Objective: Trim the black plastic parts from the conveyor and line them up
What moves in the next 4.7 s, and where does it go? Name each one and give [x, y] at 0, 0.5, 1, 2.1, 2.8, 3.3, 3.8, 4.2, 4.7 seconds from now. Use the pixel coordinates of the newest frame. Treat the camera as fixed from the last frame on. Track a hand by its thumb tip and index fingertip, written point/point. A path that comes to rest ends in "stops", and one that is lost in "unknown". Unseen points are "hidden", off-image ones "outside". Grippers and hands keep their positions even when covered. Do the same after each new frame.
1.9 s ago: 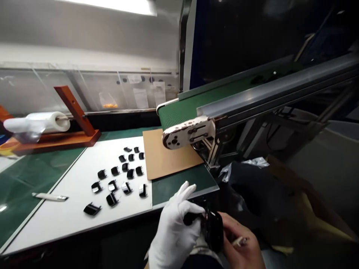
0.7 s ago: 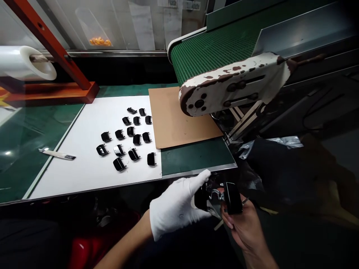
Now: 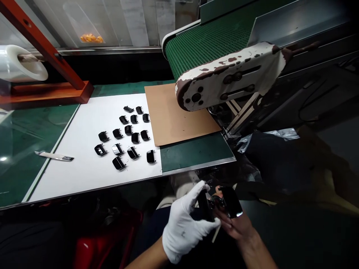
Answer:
white-handled trimming knife: [217, 232] [238, 198] [218, 217] [208, 232] [220, 218] [241, 220] [233, 211] [231, 216] [233, 222]
glossy black plastic part: [204, 205] [201, 203] [200, 230] [205, 206] [202, 217] [177, 154] stops
glossy black plastic part: [232, 202] [221, 192] [207, 215] [229, 210] [209, 209] [220, 183] [206, 207] [203, 218] [198, 207]
small plastic runner sprue: [218, 202] [211, 198] hidden [215, 207] [227, 202] [235, 199] [219, 214] [220, 221] [209, 204]
left hand: [220, 223]/[206, 183] [216, 215]/[213, 192] [187, 195]/[189, 190] [219, 226]/[207, 187] [211, 227]/[213, 211] [182, 159]/[180, 150] [221, 235]/[212, 181] [215, 237]/[219, 194] [202, 217]/[207, 188]
right hand: [221, 200]/[218, 203] [215, 197]/[217, 198] [209, 217]/[210, 225] [216, 208]/[213, 209] [221, 220]/[215, 218] [236, 194]/[230, 199] [215, 203]/[213, 213] [212, 210]/[216, 220] [211, 202]/[208, 203]

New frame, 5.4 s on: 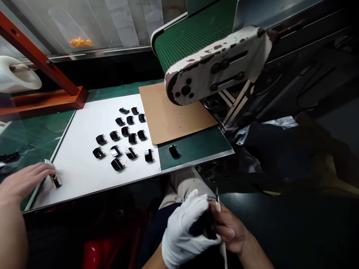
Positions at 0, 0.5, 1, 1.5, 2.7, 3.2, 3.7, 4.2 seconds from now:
white-handled trimming knife: [220, 224] [216, 200] hidden hidden [207, 186] [205, 186] [213, 206] [211, 204]
glossy black plastic part: [203, 223] [211, 207] [197, 181] [191, 236] [201, 217] [198, 210] [195, 206] [184, 207]
left hand: [216, 238]/[205, 201] [201, 211]/[209, 197] [208, 191]/[185, 156] [226, 226]/[194, 167] [222, 223]/[199, 173] [220, 217]/[201, 175] [215, 210]/[192, 168] [206, 210]/[184, 169]
right hand: [210, 204]/[206, 213] [216, 201]/[214, 205] unknown

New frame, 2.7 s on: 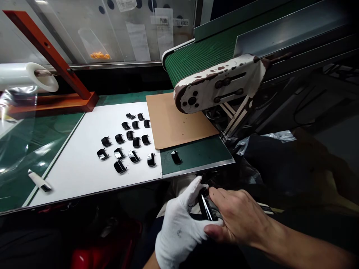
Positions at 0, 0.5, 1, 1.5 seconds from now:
white-handled trimming knife: [209, 190] [206, 190] [215, 208] [213, 206]
glossy black plastic part: [206, 207] [203, 201] [201, 196] [191, 197]
left hand: [223, 226]/[201, 177] [221, 220]/[203, 179] [216, 213]/[195, 172] [207, 212]/[187, 171]
right hand: [204, 232]/[211, 205] [204, 225]/[213, 209] [201, 224]/[212, 206] [196, 216]/[201, 209]

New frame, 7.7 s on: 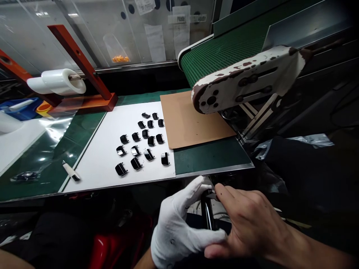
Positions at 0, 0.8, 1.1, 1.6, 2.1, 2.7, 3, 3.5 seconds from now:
glossy black plastic part: [207, 213] [209, 213] [209, 213] [209, 214] [210, 213] [210, 208] [211, 205] [215, 212]
left hand: [222, 236]/[202, 178] [222, 234]/[203, 178] [223, 233]/[204, 178] [225, 234]/[203, 180] [225, 231]/[207, 182] [226, 223]/[205, 178] [226, 227]/[203, 176] [234, 241]/[208, 180]
right hand: [206, 257]/[214, 200] [206, 256]/[215, 198] [206, 257]/[216, 201] [207, 258]/[218, 209] [213, 258]/[219, 210] [214, 242]/[221, 211] [217, 249]/[220, 210] [218, 263]/[221, 203]

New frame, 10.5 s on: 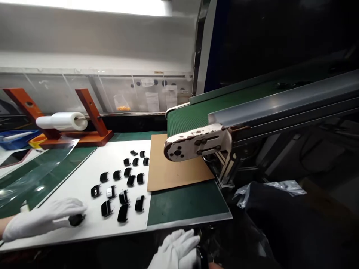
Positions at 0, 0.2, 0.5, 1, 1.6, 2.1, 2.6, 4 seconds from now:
pair of black plastic parts on a runner: hidden hidden [205, 264] [197, 264] [188, 268] outside outside outside
left hand: [189, 257]/[202, 242] outside/[200, 265] outside/[176, 234] outside/[169, 226] outside/[179, 231] outside/[181, 238] outside/[184, 248] outside

